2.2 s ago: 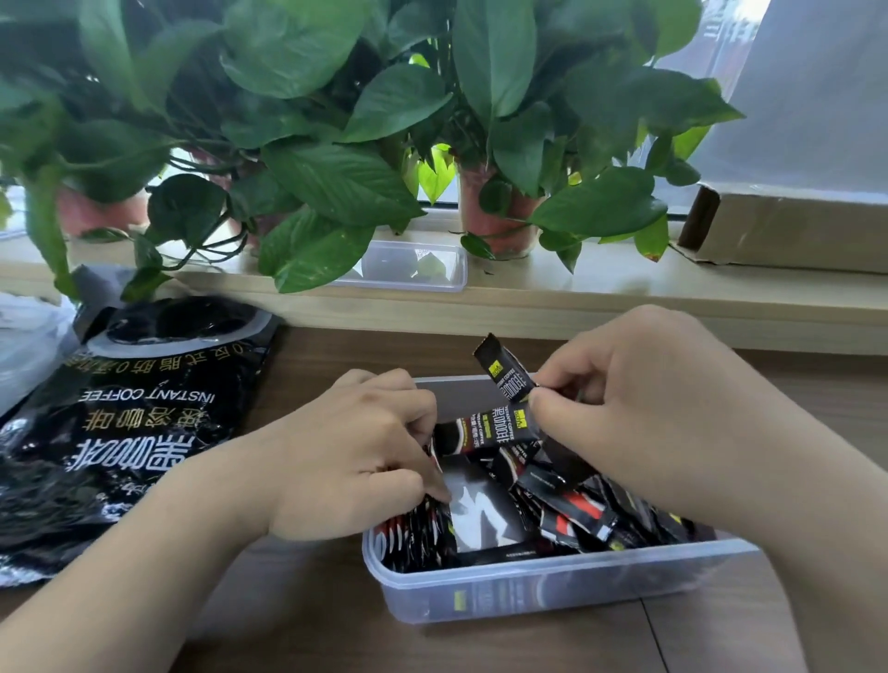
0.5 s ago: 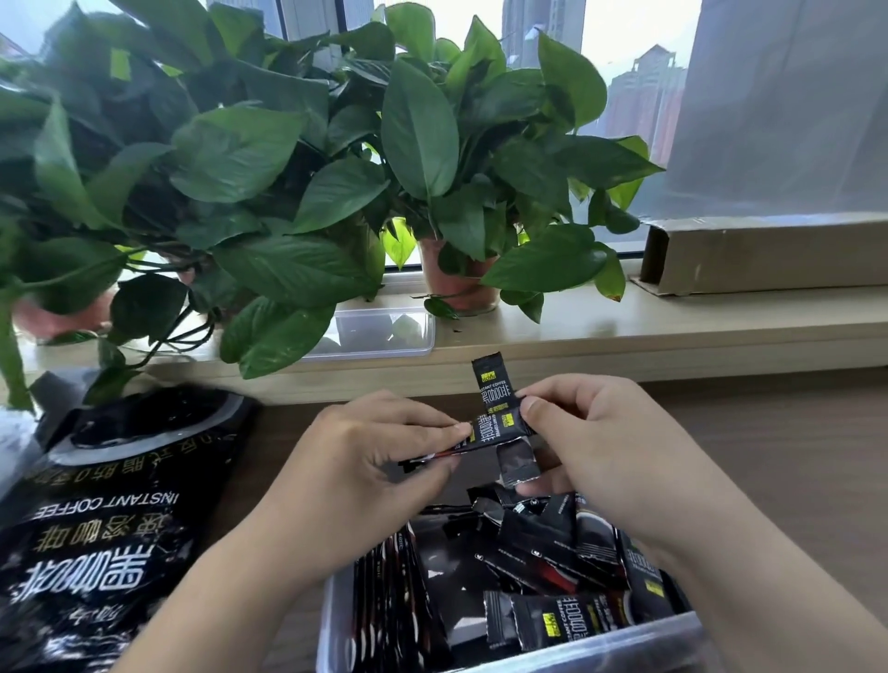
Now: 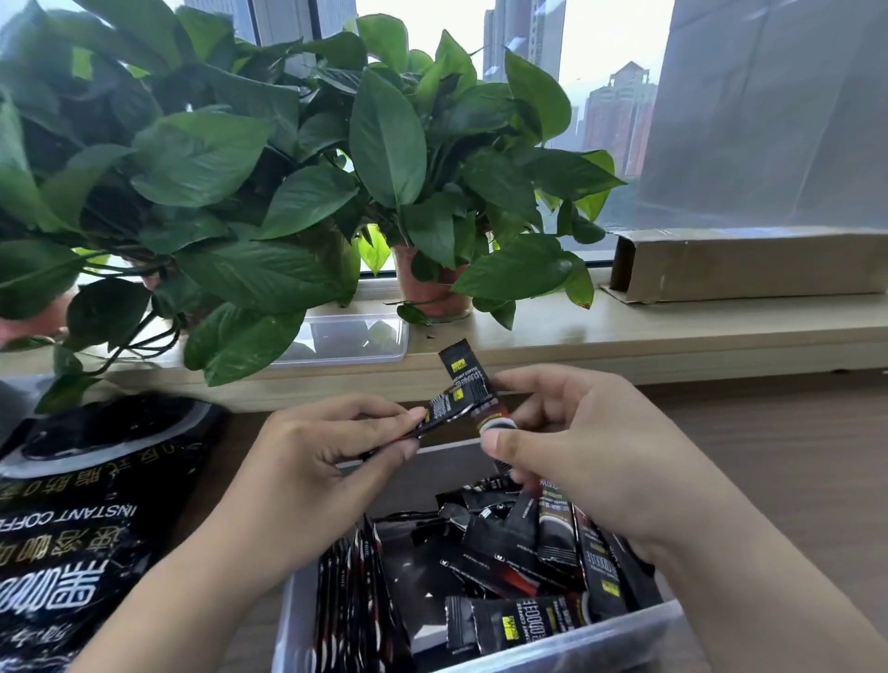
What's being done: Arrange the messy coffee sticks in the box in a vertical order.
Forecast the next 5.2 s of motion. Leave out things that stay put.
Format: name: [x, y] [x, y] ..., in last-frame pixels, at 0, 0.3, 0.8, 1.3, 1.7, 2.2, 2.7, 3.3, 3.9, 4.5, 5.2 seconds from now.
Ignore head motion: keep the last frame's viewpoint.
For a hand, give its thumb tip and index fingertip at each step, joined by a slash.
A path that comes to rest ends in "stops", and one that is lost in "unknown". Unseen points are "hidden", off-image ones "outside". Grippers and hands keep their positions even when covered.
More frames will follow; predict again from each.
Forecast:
bunch of black coffee sticks: [455, 404] [452, 364] [397, 404] [396, 417] [394, 423] [457, 446] [411, 583] [389, 589] [432, 596] [381, 580] [379, 593]
left hand: [417, 440]/[425, 400] [398, 421]/[403, 388] [415, 430]/[399, 428] [384, 392]/[378, 343] [367, 387]/[392, 393] [348, 419]/[386, 422] [333, 547]/[392, 571] [327, 555]/[394, 563] [334, 594]/[418, 585] [327, 566]/[398, 581] [321, 560]/[369, 569]
right hand: [480, 436]/[484, 378] [473, 406]/[471, 387] [382, 456]/[393, 398] [435, 441]/[399, 388] [415, 460]/[404, 416] [464, 452]/[472, 469] [401, 585]/[433, 560] [387, 582]/[403, 592] [425, 553]/[407, 505] [358, 599]/[433, 580] [363, 590]/[401, 568]

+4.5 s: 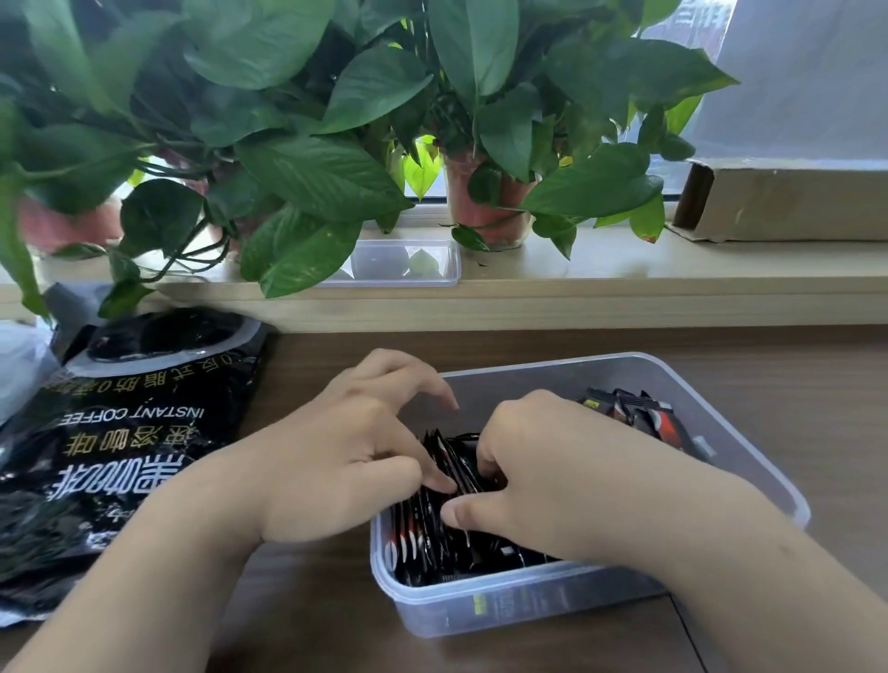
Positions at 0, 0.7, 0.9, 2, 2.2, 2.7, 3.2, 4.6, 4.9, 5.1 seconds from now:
bunch of black coffee sticks: [461, 486] [456, 498] [459, 501] [447, 507] [460, 508] [488, 516] hidden hidden hidden hidden
bunch of black coffee sticks: hidden hidden hidden hidden hidden hidden [526, 450] [582, 325] [565, 313] [556, 315]
left hand: [410, 468]/[473, 489] [404, 462]/[443, 477] [403, 465]/[468, 459] [399, 477]/[464, 476] [397, 476]/[479, 475] [445, 513]/[504, 503] [451, 515]/[486, 532] [564, 400]/[547, 374] [503, 381]/[503, 365] [491, 338]/[470, 333]
right hand: [437, 502]/[513, 489] [438, 496]/[470, 480] [452, 489]/[463, 486] [441, 482]/[484, 507] [453, 483]/[503, 516] [515, 407]/[490, 400] [498, 473]/[500, 446] [560, 315]/[570, 329] [572, 293]/[571, 311] [568, 299]/[572, 321]

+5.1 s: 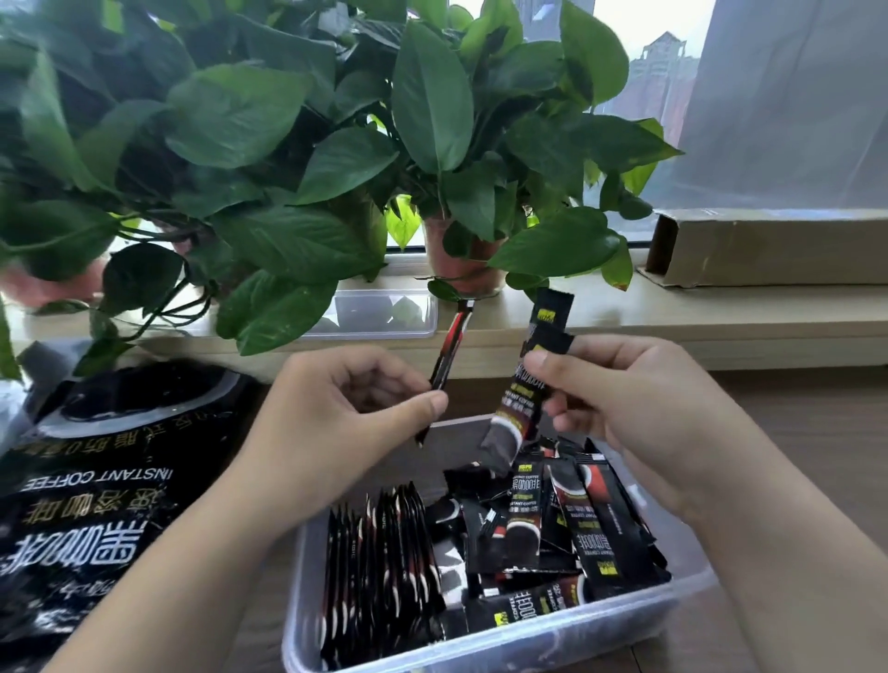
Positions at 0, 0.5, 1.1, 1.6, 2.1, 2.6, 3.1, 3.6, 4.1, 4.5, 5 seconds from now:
bunch of black coffee sticks: [511, 380] [458, 397] [443, 392] [443, 395] [432, 384] [445, 405] [509, 416] [444, 498] [406, 564] [416, 577] hidden
left hand: [447, 405]/[429, 398] [492, 457]/[450, 429] [436, 375]/[427, 401] [403, 347]/[420, 353] [392, 346]/[412, 339] [408, 357]/[421, 358] [379, 478]/[422, 488] [379, 542]/[415, 574] [370, 520]/[415, 544] [374, 544]/[445, 549] [370, 547]/[422, 566]
right hand: [523, 363]/[527, 384] [463, 364]/[468, 407] [458, 435]/[428, 387] [452, 435]/[446, 373] [443, 417]/[425, 343] [450, 432]/[447, 405] [508, 415]/[521, 445] [448, 505]/[471, 530] [398, 557]/[447, 573] [467, 463]/[446, 447] [450, 552]/[426, 493]

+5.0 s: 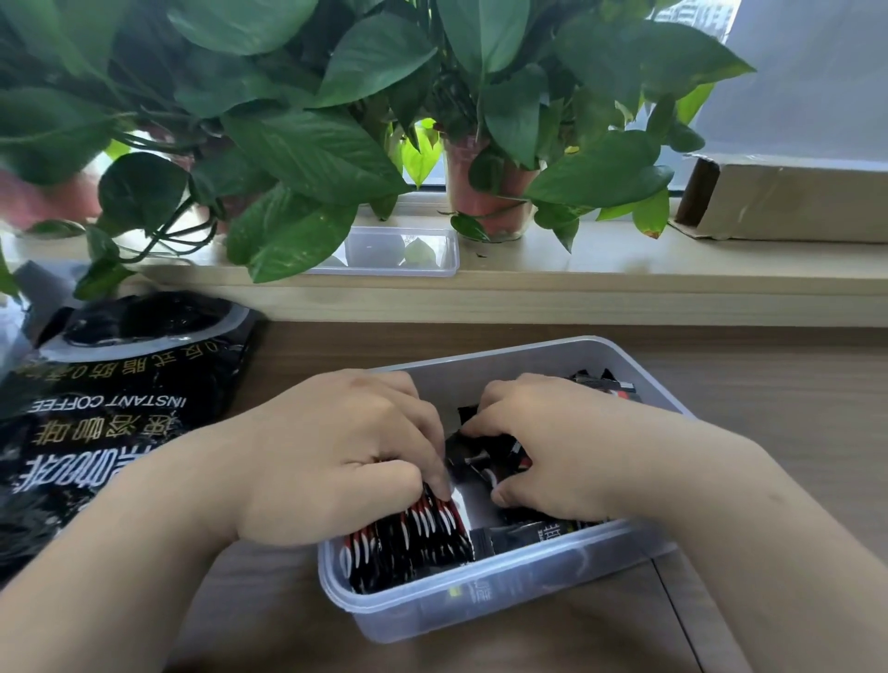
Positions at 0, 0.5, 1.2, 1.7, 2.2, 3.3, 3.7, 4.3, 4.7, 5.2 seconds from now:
bunch of black coffee sticks: [502, 455] [495, 444] [546, 338] [548, 329] [517, 328] [547, 300] [530, 299] [496, 316] [499, 332] [479, 324]
left hand: [407, 475]/[454, 498] [405, 477]/[456, 500] [520, 375]/[494, 371] [546, 396]/[514, 371] [514, 382]/[496, 346] [490, 338]/[486, 301] [520, 351]/[521, 299] [501, 342]/[486, 327] [505, 315]/[487, 349] [491, 314]/[456, 337]
right hand: [479, 487]/[452, 430] [469, 428]/[454, 397] [573, 292]/[556, 270] [572, 290]/[554, 276] [557, 310]/[534, 291] [634, 281]/[648, 255] [543, 301]/[553, 231] [464, 452]/[487, 232] [467, 456]/[490, 224] [474, 398]/[469, 294]

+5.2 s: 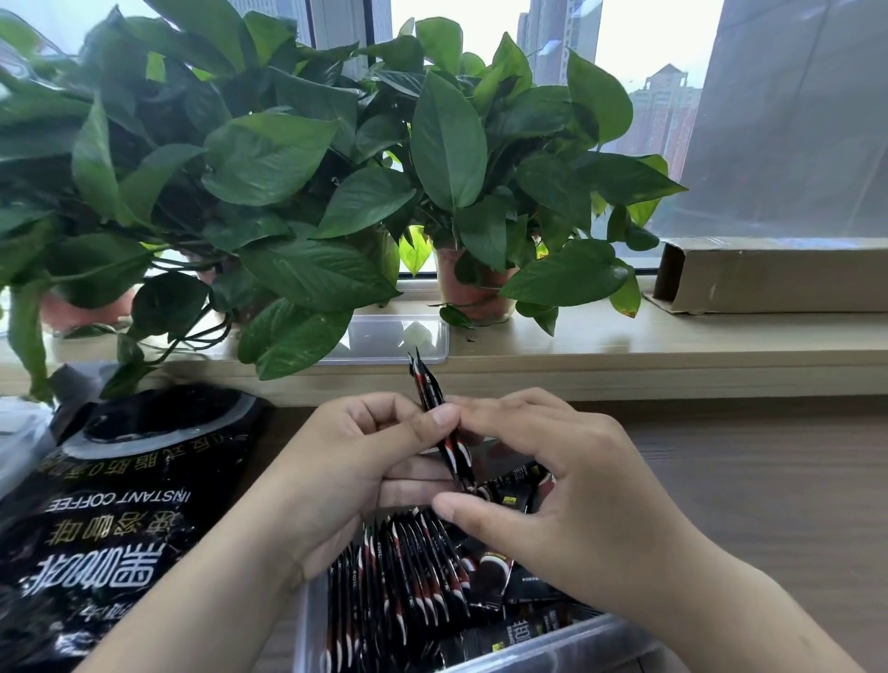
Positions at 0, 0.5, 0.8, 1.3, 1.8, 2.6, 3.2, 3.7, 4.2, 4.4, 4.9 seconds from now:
bunch of black coffee sticks: [447, 430] [446, 432] [447, 425] [462, 437] [508, 448] [491, 463] [449, 528] [427, 556] [438, 573] [441, 580] [438, 603]
left hand: [458, 420]/[428, 441] [419, 369]/[429, 365] [431, 388]/[457, 384] [435, 385]/[444, 391] [409, 514]/[465, 544] [402, 558]/[430, 574] [409, 553]/[391, 558] [405, 547]/[384, 564] [392, 557]/[438, 556] [393, 570]/[455, 555] [391, 583]/[459, 599]
right hand: [442, 501]/[439, 401] [474, 456]/[449, 398] [485, 457]/[431, 380] [472, 448]/[469, 446] [503, 445]/[512, 462] [499, 471]/[509, 488] [441, 531]/[466, 548] [420, 562]/[470, 586] [444, 549]/[455, 577] [451, 540]/[456, 566] [438, 599]/[467, 555]

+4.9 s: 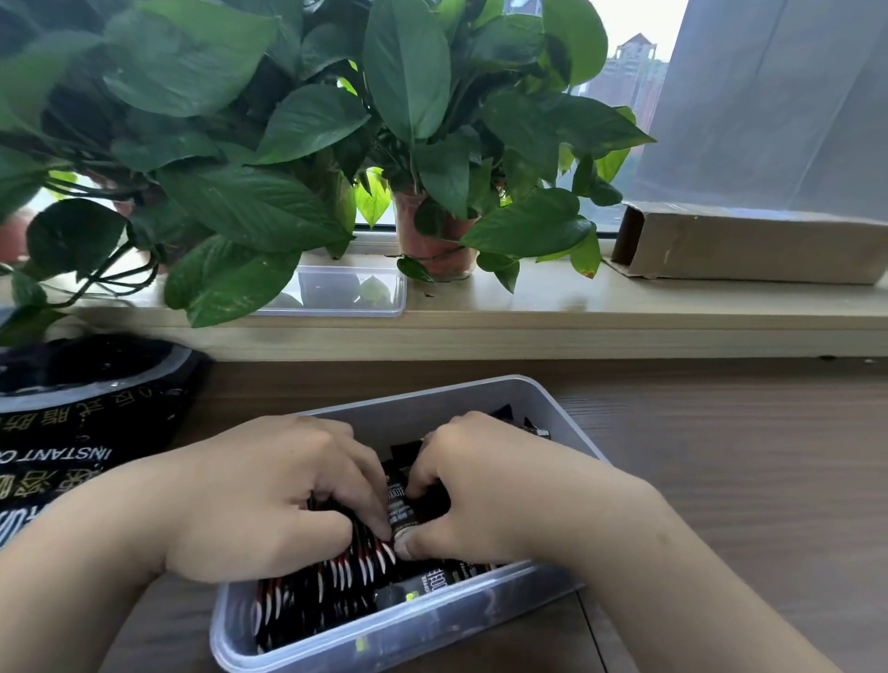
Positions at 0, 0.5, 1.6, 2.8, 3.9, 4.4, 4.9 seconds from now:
bunch of black coffee sticks: [402, 506] [411, 485] [464, 404] [470, 355] [408, 342] [414, 340] [376, 322]
left hand: [335, 534]/[407, 548] [335, 528]/[414, 538] [346, 530]/[424, 542] [449, 414]/[448, 404] [433, 366]/[398, 366] [420, 357]/[403, 358] [385, 336]/[378, 335]
right hand: [385, 549]/[417, 506] [410, 508]/[450, 502] [446, 408]/[446, 406] [457, 362]/[454, 351] [400, 368]/[392, 351] [377, 398]/[388, 414] [477, 377]/[465, 378]

